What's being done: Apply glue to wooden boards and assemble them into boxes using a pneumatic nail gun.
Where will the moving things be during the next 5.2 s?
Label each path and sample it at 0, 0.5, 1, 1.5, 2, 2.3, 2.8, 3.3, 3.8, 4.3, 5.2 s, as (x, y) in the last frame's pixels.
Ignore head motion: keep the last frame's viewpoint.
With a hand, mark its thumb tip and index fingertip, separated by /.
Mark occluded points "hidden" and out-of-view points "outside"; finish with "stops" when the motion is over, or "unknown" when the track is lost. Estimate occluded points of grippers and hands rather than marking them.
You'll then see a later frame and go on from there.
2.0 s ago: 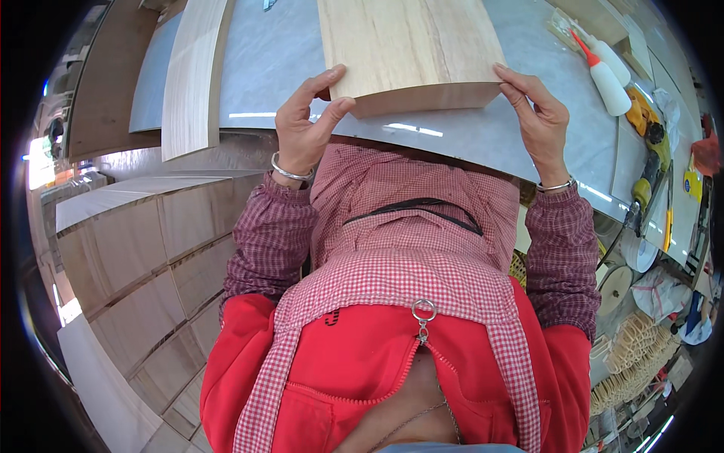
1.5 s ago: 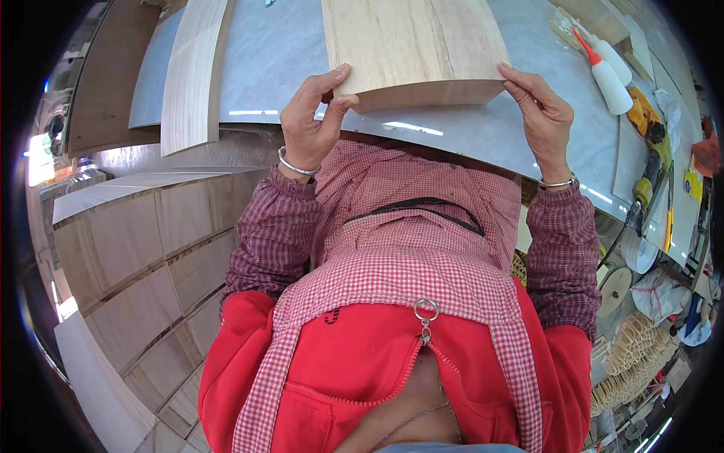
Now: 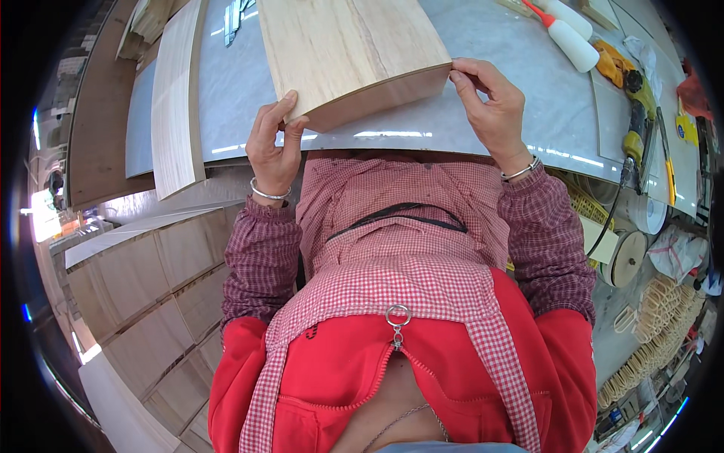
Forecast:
wide pale wooden box panel: (351, 48) (350, 49) (346, 50) (346, 49) (345, 38) (344, 34) (351, 22) (352, 20) (354, 25) (355, 20) (347, 30)
left hand: (308, 117)/(295, 96) (307, 117)/(294, 96) (307, 116)/(295, 95) (306, 116)/(293, 93) (377, 85)/(385, 59) (372, 87)/(384, 63) (365, 89)/(381, 63) stops
right hand: (455, 78)/(453, 64) (451, 73)/(450, 54) (445, 69)/(431, 52) (446, 68)/(431, 52) (441, 70)/(428, 53) (441, 72)/(428, 54) (447, 84)/(449, 62) (436, 73)/(437, 64) (436, 71)/(441, 67) (441, 77)/(441, 67) (430, 75)/(419, 58)

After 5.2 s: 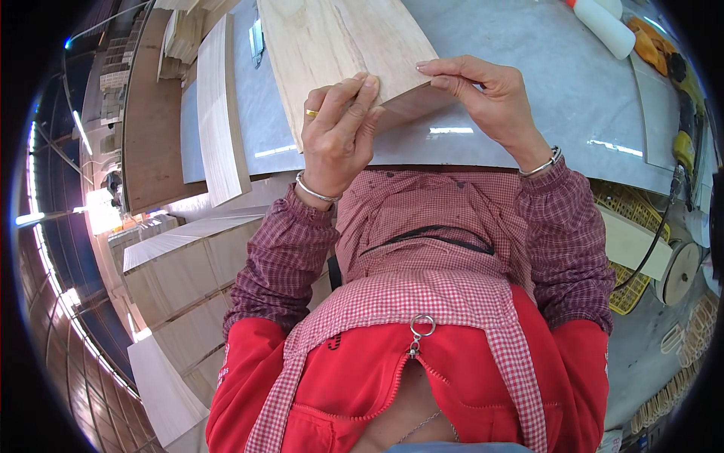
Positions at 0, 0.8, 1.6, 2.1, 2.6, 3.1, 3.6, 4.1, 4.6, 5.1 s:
wide pale wooden box panel: (342, 51) (350, 49) (345, 67) (349, 66) (353, 66) (349, 71) (349, 73) (353, 74) (349, 70) (341, 62)
yellow pneumatic nail gun: (686, 108) (686, 108) (686, 108) (686, 108) (686, 108) (684, 101) (662, 96) (662, 96) (662, 96) (693, 107)
right hand: (440, 84)/(423, 68) (494, 87)/(492, 66) (647, 99)/(652, 67) (452, 82)/(426, 61) (455, 84)/(433, 60) (678, 116)/(685, 101) (465, 81)/(432, 51) (453, 83)/(420, 68) (607, 60)/(611, 32) (684, 126)/(699, 124)

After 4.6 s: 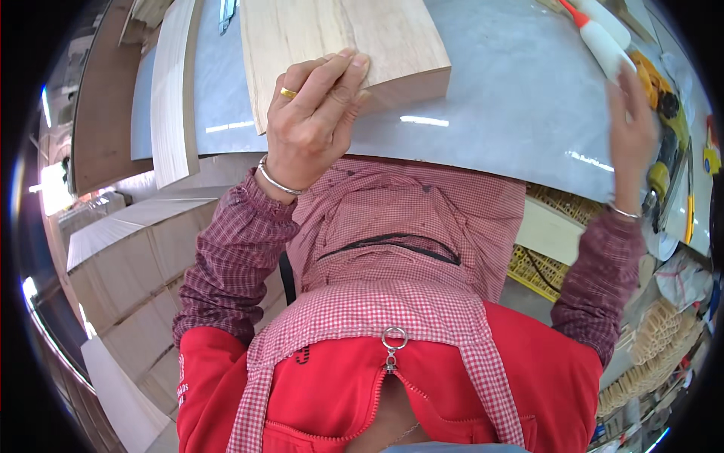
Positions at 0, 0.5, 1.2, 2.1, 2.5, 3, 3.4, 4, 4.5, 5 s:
wide pale wooden box panel: (342, 40) (335, 29) (345, 36) (346, 33) (332, 20) (341, 33) (338, 26) (339, 28) (342, 17) (345, 7)
yellow pneumatic nail gun: (669, 142) (678, 149) (681, 167) (615, 125) (637, 157) (653, 147) (652, 163) stops
left hand: (359, 92)/(370, 62) (351, 95)/(359, 64) (377, 77)/(389, 47) (386, 77)/(393, 54) (364, 87)/(370, 59) (364, 90)/(376, 62) (358, 89)/(370, 60) (354, 90)/(368, 61) (362, 91)/(373, 59) (385, 84)/(398, 46)
right hand: (610, 90)/(621, 66) (663, 161)/(678, 163) (677, 198)/(676, 195) (598, 157)/(605, 157) (630, 185)/(653, 159) (649, 160)/(670, 152) (504, 87)/(497, 36) (453, 78)/(431, 57) (455, 78)/(436, 56) (454, 78)/(439, 57)

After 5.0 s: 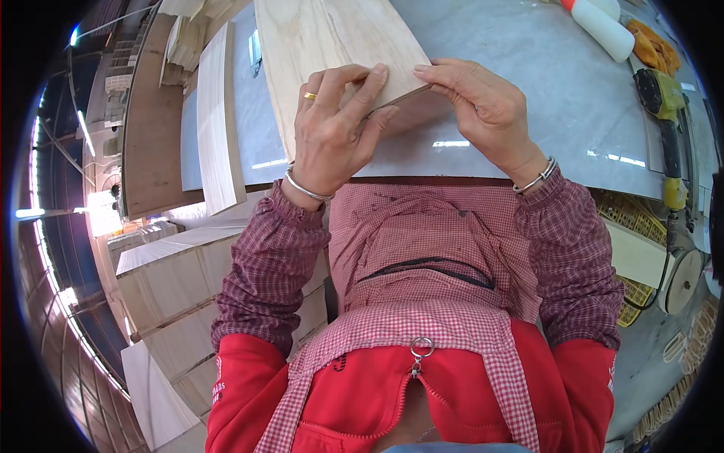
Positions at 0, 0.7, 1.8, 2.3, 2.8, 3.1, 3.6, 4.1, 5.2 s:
wide pale wooden box panel: (335, 48) (340, 45) (339, 68) (340, 67) (342, 76) (337, 75) (337, 77) (342, 71) (348, 62)
yellow pneumatic nail gun: (666, 125) (666, 125) (666, 125) (666, 125) (667, 112) (670, 109) (562, 77) (455, 80) (402, 100)
left hand: (387, 107)/(387, 71) (389, 107)/(396, 73) (394, 111)/(401, 75) (395, 106)/(399, 72) (395, 101)/(404, 63) (401, 98)/(398, 68) (400, 95)/(398, 61) (404, 88)/(405, 63) (407, 90)/(417, 53)
right hand: (445, 88)/(422, 72) (448, 99)/(442, 70) (449, 96)/(427, 66) (448, 89)/(428, 71) (670, 128)/(683, 108) (668, 130)/(678, 122) (597, 91)/(620, 140) (507, 86)/(553, 137) (460, 118)/(507, 159)

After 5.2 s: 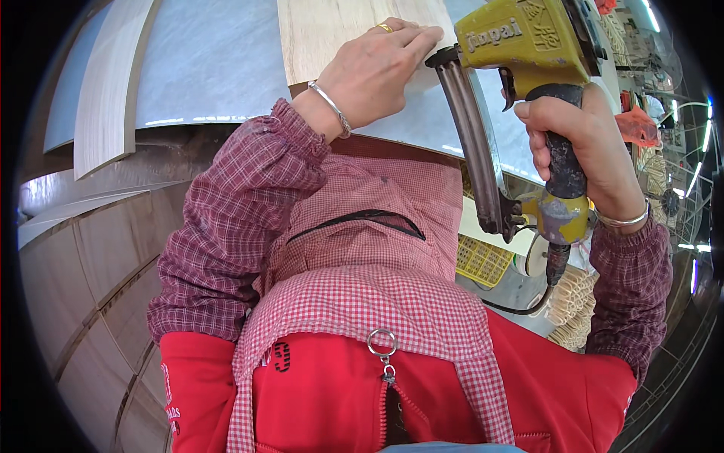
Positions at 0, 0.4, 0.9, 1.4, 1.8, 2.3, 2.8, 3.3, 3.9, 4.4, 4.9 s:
wide pale wooden box panel: (356, 17) (360, 20) (369, 16) (362, 25) (367, 20) (364, 20) (362, 15) (368, 10) (386, 11) (377, 11) (375, 9)
yellow pneumatic nail gun: (529, 91) (525, 92) (532, 101) (520, 103) (523, 99) (521, 100) (513, 92) (485, 75) (507, 84) stops
left hand: (395, 62)/(429, 40) (401, 64)/(436, 37) (390, 67)/(409, 44) (350, 65)/(306, 27) (353, 69)/(334, 47) (351, 68)/(334, 53) (353, 69)/(339, 49) (366, 66)/(352, 45) (371, 75)/(358, 50) (351, 74)/(343, 41) (350, 73)/(342, 44)
right hand: (525, 108)/(536, 136) (524, 110)/(531, 139) (529, 112)/(536, 138) (529, 110)/(534, 133) (533, 111)/(536, 131) (530, 113)/(535, 129) (526, 110)/(532, 132) (507, 103)/(520, 133) (518, 113)/(528, 134) (523, 111)/(528, 122) (525, 112)/(523, 112)

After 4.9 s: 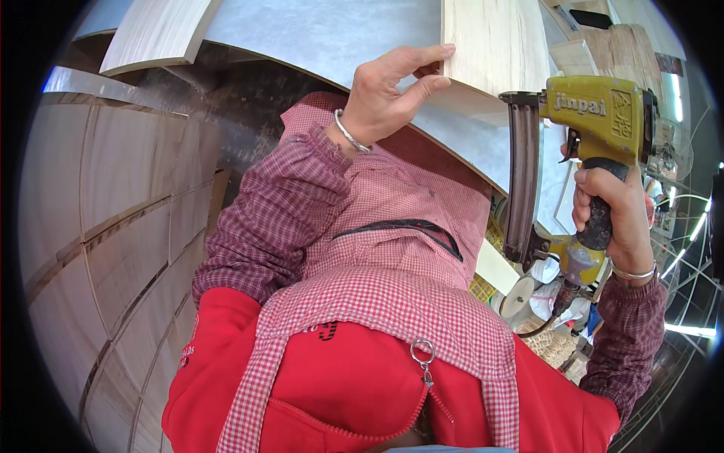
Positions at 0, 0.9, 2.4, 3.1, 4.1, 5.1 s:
wide pale wooden box panel: (493, 41) (492, 37) (500, 21) (493, 35) (496, 57) (492, 43)
yellow pneumatic nail gun: (588, 153) (589, 151) (571, 134) (582, 147) (587, 209) (579, 149)
left hand: (444, 83)/(453, 56) (447, 77)/(439, 78) (468, 57)/(454, 52) (450, 57)/(433, 59) (439, 83)/(459, 66) (453, 81)/(472, 73)
right hand: (581, 175)/(578, 174) (583, 177)/(568, 156) (567, 164)/(564, 177) (579, 169)/(578, 185) (583, 215)/(580, 221) (578, 171)/(577, 185)

